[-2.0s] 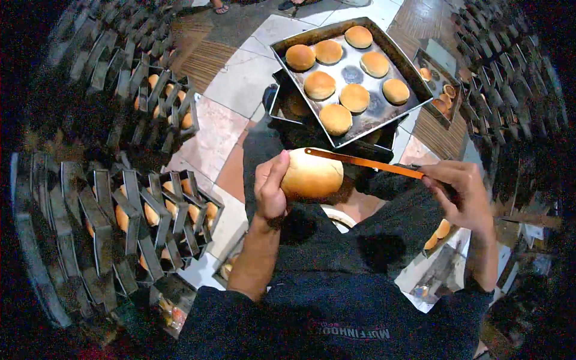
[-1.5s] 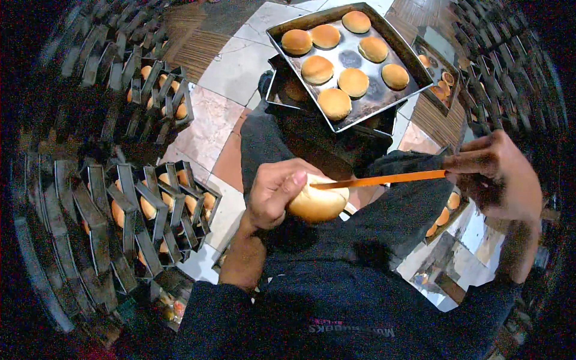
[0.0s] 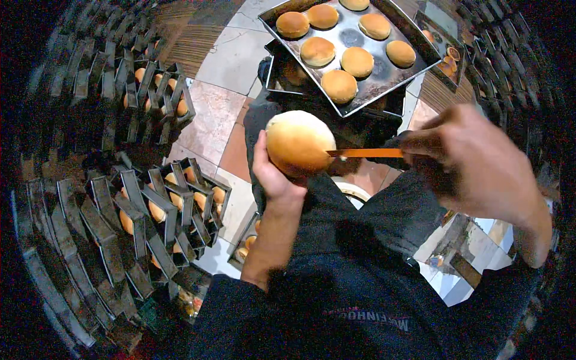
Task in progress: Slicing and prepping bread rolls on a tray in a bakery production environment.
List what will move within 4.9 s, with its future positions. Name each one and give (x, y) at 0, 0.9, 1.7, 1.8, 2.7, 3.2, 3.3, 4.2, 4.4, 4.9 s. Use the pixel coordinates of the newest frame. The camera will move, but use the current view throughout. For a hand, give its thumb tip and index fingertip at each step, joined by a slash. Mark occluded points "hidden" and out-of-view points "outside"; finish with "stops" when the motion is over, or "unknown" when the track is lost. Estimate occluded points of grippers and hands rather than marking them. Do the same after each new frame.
orange saw blade: (373, 153) (395, 75) (447, 43) (450, 41) (446, 41) (392, 111) (333, 73) (327, 77) (341, 88) (344, 92)
golden bread roll: (300, 144) (274, 94) (343, 35) stops
golden bread roll: (400, 53) (400, 53) (400, 53) (400, 53) (351, 51) (297, 126) (299, 134) (298, 144) (277, 140) (275, 141)
left hand: (255, 132)/(281, 117) (250, 87)/(264, 73) (384, 48)/(368, 39) (393, 45)/(377, 39) (323, 41)/(359, 38) (279, 116)/(307, 107) (268, 134)/(310, 110) (271, 157)/(305, 116) (250, 149)/(287, 116) (262, 126)/(281, 117)
right hand: (440, 172)/(420, 146) (435, 97)/(431, 96) (451, 83)/(444, 79) (454, 81)/(445, 77) (447, 76)/(440, 72) (385, 123)/(381, 117) (345, 141)/(341, 135) (320, 151)/(317, 148) (336, 156)/(333, 154) (338, 154)/(337, 156)

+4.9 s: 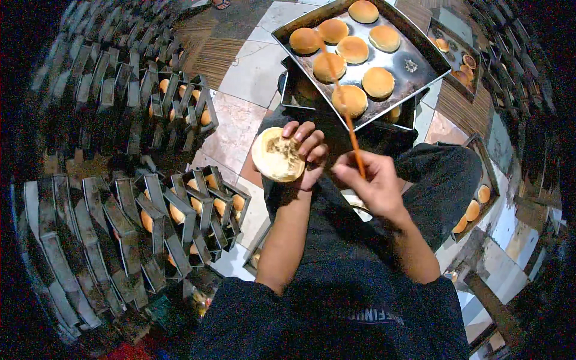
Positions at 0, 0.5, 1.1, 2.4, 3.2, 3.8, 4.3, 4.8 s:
orange saw blade: (344, 108) (287, 114) (310, 102) (338, 109) (381, 158) (378, 169) (397, 186) (403, 171)
golden bread roll: (279, 155) (296, 162) (285, 154) (314, 123) (322, 164) (325, 183) (352, 207) (330, 188)
left hand: (269, 141)/(286, 133) (275, 156)/(307, 133) (290, 134)/(293, 137) (291, 118)/(320, 98) (289, 150)/(314, 140) (294, 162)/(323, 160) (333, 180)/(353, 188) (304, 155)/(333, 162)
right hand: (337, 167)/(338, 169) (317, 163)/(318, 150) (321, 162)/(322, 153) (345, 160)/(348, 151) (437, 190)/(431, 176) (468, 193)/(445, 168) (466, 173)/(457, 167) (482, 166)/(471, 157)

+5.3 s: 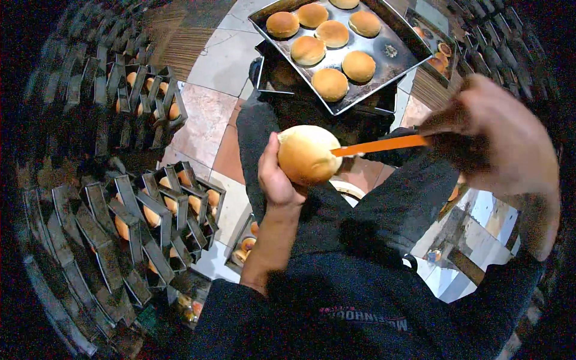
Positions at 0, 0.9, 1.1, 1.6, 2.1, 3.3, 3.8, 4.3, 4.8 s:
orange saw blade: (383, 145) (344, 141) (351, 116) (443, 42) (432, 32) (369, 138) (384, 159) (418, 152) (404, 142)
golden bread roll: (309, 155) (272, 129) (253, 113) (379, 55) (386, 54) stops
golden bread roll: (364, 23) (364, 23) (364, 23) (364, 23) (346, 32) (310, 157) (320, 180) (344, 176) (314, 153)
left hand: (270, 133)/(298, 127) (251, 120)/(265, 105) (230, 112)/(242, 97) (378, 43)/(355, 30) (344, 14)/(340, 20) (275, 130)/(301, 132) (304, 153)/(322, 160) (315, 141)/(338, 150) (280, 125)/(308, 125)
right hand: (450, 144)/(438, 129) (419, 164)/(394, 135) (428, 133)/(412, 117) (442, 74)/(434, 68) (434, 66)/(427, 63) (448, 158)/(435, 140) (475, 161)/(455, 147) (484, 137)/(464, 127) (471, 143)/(465, 129)

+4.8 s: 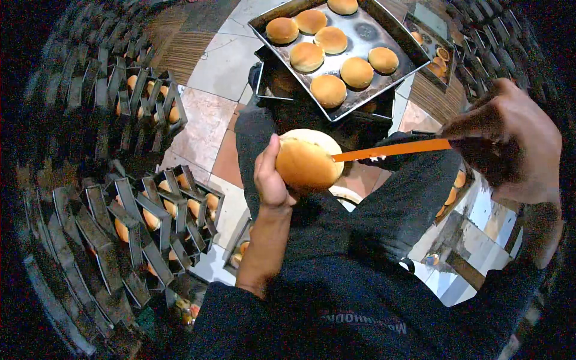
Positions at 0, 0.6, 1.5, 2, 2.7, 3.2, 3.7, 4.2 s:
orange saw blade: (393, 149) (371, 149) (398, 44) (402, 33) (416, 39) (411, 51) (365, 153) (368, 167)
golden bread roll: (309, 160) (286, 146) (283, 89) (344, 24) stops
golden bread roll: (342, 4) (342, 4) (342, 4) (342, 4) outside (250, 116) (307, 166) (310, 184)
left hand: (275, 134)/(303, 134) (252, 132)/(275, 121) (261, 76)/(274, 71) (320, 4)/(307, 9) outside (214, 125)/(242, 98) (265, 154)/(292, 146) (277, 164)/(304, 164)
right hand: (460, 149)/(453, 135) (442, 164)/(415, 134) (424, 96)/(418, 91) (420, 78)/(414, 75) (418, 74)/(412, 70) (419, 90)/(411, 88) (439, 167)/(428, 154) (455, 169)/(441, 156)

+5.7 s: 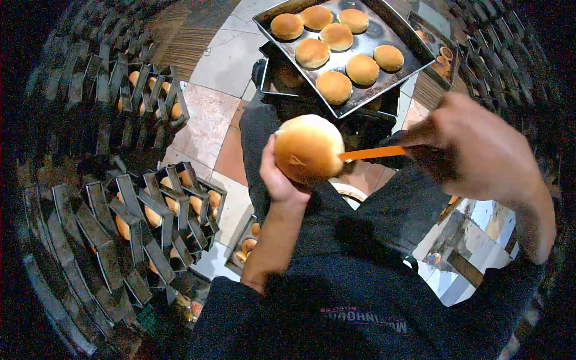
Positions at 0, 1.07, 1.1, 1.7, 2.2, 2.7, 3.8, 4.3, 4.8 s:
orange saw blade: (378, 152) (442, 94) (449, 97) (422, 78) (277, 104) (272, 105) (260, 104) (381, 104) (435, 61)
metal baking tray of rolls: (345, 44) (345, 44) (345, 44) (345, 44) (346, 41) (385, 22) (443, 170) (460, 178) (460, 178)
golden bread roll: (336, 37) (336, 37) (336, 37) (336, 37) (336, 37) (386, 19) (444, 166) (452, 167) (452, 167)
golden bread roll: (389, 58) (389, 58) (389, 58) (389, 58) (389, 58) (435, 41) (459, 188) (466, 187) (466, 187)
golden bread roll: (353, 21) (353, 21) (353, 21) (353, 21) (353, 21) (388, 9) (457, 158) (465, 159) (465, 159)
golden bread roll: (309, 149) (306, 91) (312, 86) (352, 1) (352, 1) outside (463, 141) (474, 142) (474, 142)
left hand: (269, 137)/(291, 123) (283, 70)/(297, 62) (294, 63)/(306, 57) (389, 63)/(386, 62) (279, 95)/(283, 94) (268, 93)/(274, 99) (263, 102)/(262, 100) (388, 104)/(386, 100) (371, 85)/(356, 77)
right hand: (447, 170)/(431, 144) (472, 141)/(467, 136) (474, 145)/(470, 141) (434, 120)/(427, 117) (347, 104)/(338, 105) (451, 80)/(435, 75) (428, 212)/(424, 210) (449, 146)/(449, 135) (426, 93)/(417, 94)

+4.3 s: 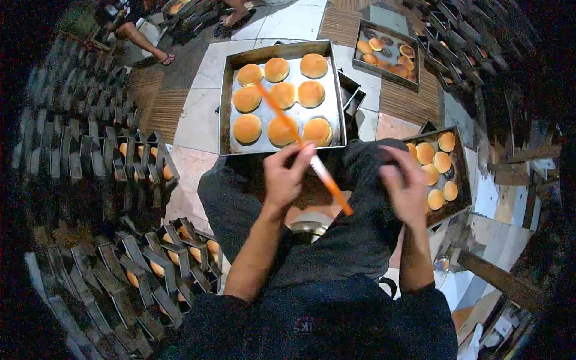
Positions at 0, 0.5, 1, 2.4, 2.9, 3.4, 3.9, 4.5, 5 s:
orange saw blade: (304, 148) (364, 77) (363, 75) (302, 200) (326, 225) (317, 220) (301, 214) (291, 212) (286, 204)
golden bread roll: (317, 131) (319, 134) (321, 137) (254, 224) (287, 242) (277, 235) (266, 222) (251, 206) (248, 191)
left hand: (309, 148)/(310, 142) (319, 119)/(307, 114) (313, 119)/(308, 123) (226, 207)/(249, 208) (267, 222)/(282, 226) (253, 208)/(277, 215) (234, 201)/(256, 199) (225, 196)/(241, 184) (226, 187)/(237, 172)
right hand: (395, 165)/(394, 153) (360, 116)/(352, 120) (359, 112)/(352, 114) (398, 207)/(356, 185) (404, 205)/(381, 204) (388, 204)/(372, 202) (361, 197)/(342, 194) (348, 212)/(329, 195) (350, 213)/(322, 190)

